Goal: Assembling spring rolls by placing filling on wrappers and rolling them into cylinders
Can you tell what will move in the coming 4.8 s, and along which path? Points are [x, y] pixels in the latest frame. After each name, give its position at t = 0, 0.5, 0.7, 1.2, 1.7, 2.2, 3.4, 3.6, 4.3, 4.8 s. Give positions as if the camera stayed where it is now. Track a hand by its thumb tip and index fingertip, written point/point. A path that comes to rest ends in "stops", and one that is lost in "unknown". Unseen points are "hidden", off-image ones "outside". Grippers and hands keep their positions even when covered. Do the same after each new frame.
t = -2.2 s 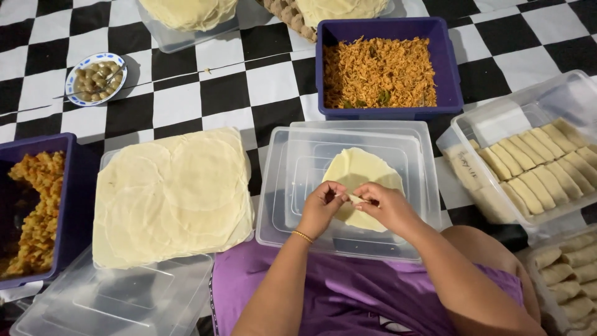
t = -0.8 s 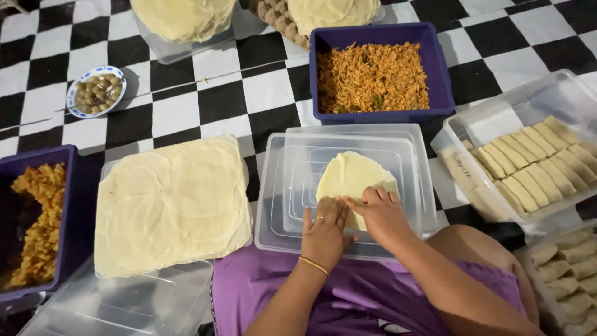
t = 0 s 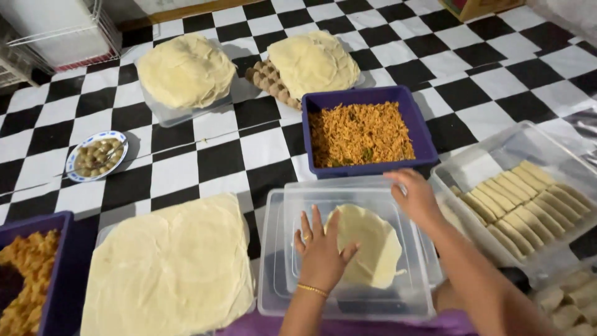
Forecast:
pinch of orange shredded filling: hidden hidden hidden hidden hidden [374, 140] [369, 248] [370, 245] [364, 249] [365, 250]
left hand: [358, 243]/[337, 213] [323, 219]/[318, 211] [322, 217]/[320, 211] [325, 223]/[323, 215] [324, 221]/[324, 213] [324, 218]/[322, 210] [360, 258]/[358, 242] [362, 256]/[360, 241] [349, 251]/[346, 237] [357, 263]/[349, 247]
right hand: [395, 185]/[385, 175] [361, 139]/[359, 132] [351, 134]/[354, 123] [366, 132]/[369, 132] [352, 148]/[352, 144] [365, 133]/[372, 126] [380, 249]/[370, 239] [384, 244]/[374, 232] [390, 183]/[384, 176] [373, 267]/[365, 242]

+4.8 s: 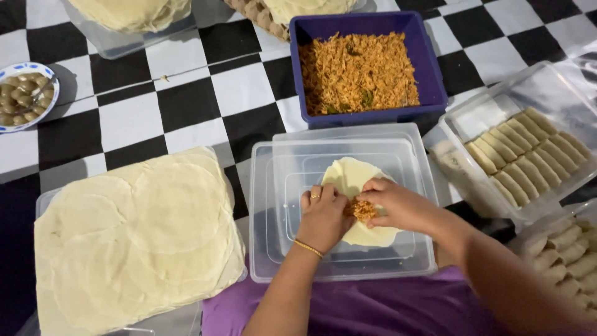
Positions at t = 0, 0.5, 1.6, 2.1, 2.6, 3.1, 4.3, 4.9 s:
round pale spring roll wrapper: [360, 200] [360, 200] [359, 191] [358, 190] [366, 193] [358, 192] stops
left hand: [352, 223]/[343, 206] [347, 216]/[341, 212] [333, 201]/[328, 197] [326, 212]/[328, 216] [366, 233]/[362, 216] [335, 195]/[330, 185] [366, 239]/[372, 210] [353, 232]/[349, 205]
right hand: [370, 228]/[361, 201] [362, 220]/[358, 209] [353, 221]/[352, 206] [360, 223]/[353, 202] [400, 222]/[400, 215] [372, 215]/[369, 213] [370, 183]/[369, 179] [372, 207]/[367, 195]

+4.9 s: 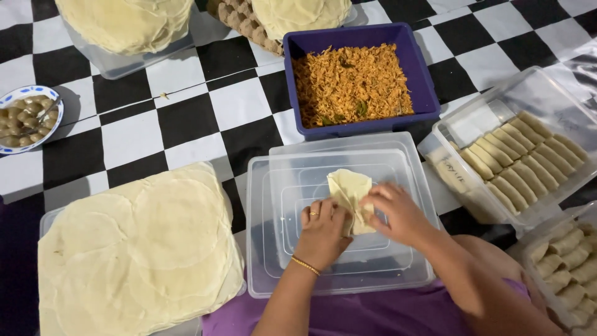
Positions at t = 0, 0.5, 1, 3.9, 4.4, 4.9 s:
round pale spring roll wrapper: [352, 201] [351, 195] [356, 183] [471, 148] hidden hidden
left hand: [350, 242]/[345, 216] [342, 205]/[336, 194] [338, 189]/[339, 183] unknown
right hand: [367, 217]/[362, 205] [369, 204]/[361, 201] [361, 189]/[352, 184] [456, 154]/[449, 141] [437, 139]/[430, 136] [446, 193]/[443, 178]

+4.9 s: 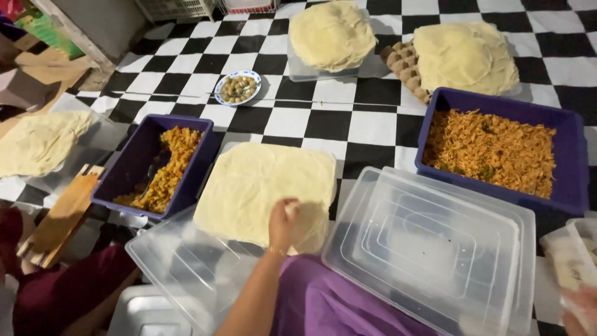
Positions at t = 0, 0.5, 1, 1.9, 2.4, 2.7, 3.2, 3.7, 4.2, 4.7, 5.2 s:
round pale spring roll wrapper: [298, 182] [298, 182] [310, 178] [295, 221] [405, 288] [453, 218] [438, 242] [443, 244] stops
left hand: [295, 209]/[296, 202] [320, 177]/[318, 156] [309, 169]/[309, 166] [274, 243]/[281, 230] [375, 255]/[374, 259] [426, 212]/[420, 211] [409, 291]/[407, 264] [432, 221]/[432, 210] [406, 196]/[408, 194] [400, 199]/[402, 196] [400, 202]/[403, 198]
right hand: [563, 307]/[566, 289] [555, 317]/[546, 298] [341, 177]/[340, 162] [314, 243]/[315, 233] [435, 262]/[433, 271] [481, 229]/[483, 231] [445, 308]/[449, 287] outside/[412, 304] [502, 158]/[497, 150] [451, 161]/[452, 161] [491, 152]/[509, 150]

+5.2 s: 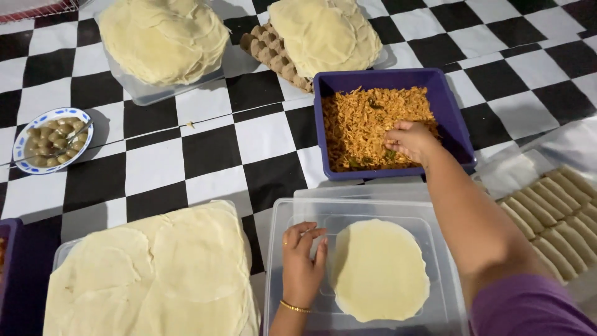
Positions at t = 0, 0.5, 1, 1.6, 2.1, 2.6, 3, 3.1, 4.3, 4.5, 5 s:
round pale spring roll wrapper: [381, 270] [381, 270] [381, 270] [381, 270] [381, 270] [381, 270] [381, 270] [384, 269] [381, 260] [382, 260] [387, 259]
pinch of orange shredded filling: [391, 143] [376, 264] [383, 277] [380, 276] [383, 279] [384, 279] [384, 280] [384, 280] hidden hidden hidden
left hand: [323, 239]/[324, 231] [332, 243]/[329, 238] [376, 290]/[377, 272] [364, 273]/[352, 263] [373, 287]/[369, 270] [383, 301]/[371, 267] [372, 300]/[366, 277] [367, 319]/[362, 302] [360, 273]/[357, 266] [348, 290]/[338, 281] [368, 291]/[369, 286]
right hand: [384, 136]/[396, 125] [381, 265]/[380, 256] [397, 281]/[391, 269] [416, 194]/[409, 186] [392, 291]/[388, 271] [392, 296]/[388, 270] [410, 308]/[410, 301] [404, 318]/[408, 314] [376, 292]/[375, 278] [370, 293]/[363, 286] [428, 291]/[426, 287]

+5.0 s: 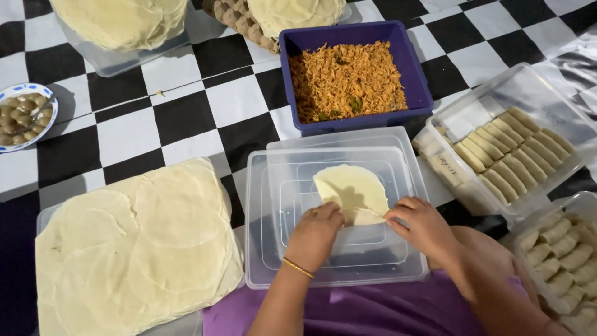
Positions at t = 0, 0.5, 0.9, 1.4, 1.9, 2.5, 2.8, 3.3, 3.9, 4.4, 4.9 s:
round pale spring roll wrapper: [352, 196] [343, 197] [343, 196] [342, 196] [344, 192] [341, 181] [340, 176] [346, 166] [339, 181] [403, 154] [434, 138]
left hand: [337, 227]/[338, 223] [331, 219]/[332, 209] [327, 220]/[329, 212] [327, 216]/[328, 210] [341, 222]/[338, 208] [325, 188]/[324, 176] [333, 196]/[335, 180] [331, 174]/[331, 167] [307, 169]/[352, 171] [344, 197]/[346, 176] [336, 188]/[333, 177]
right hand: [390, 222]/[388, 218] [358, 223]/[356, 222] [355, 205]/[353, 197] [343, 198]/[348, 197] [357, 219]/[354, 206] [357, 183]/[356, 179] [356, 191]/[352, 181] [357, 165]/[355, 164] [346, 184]/[345, 148] [407, 156]/[403, 149] [443, 152]/[432, 149]

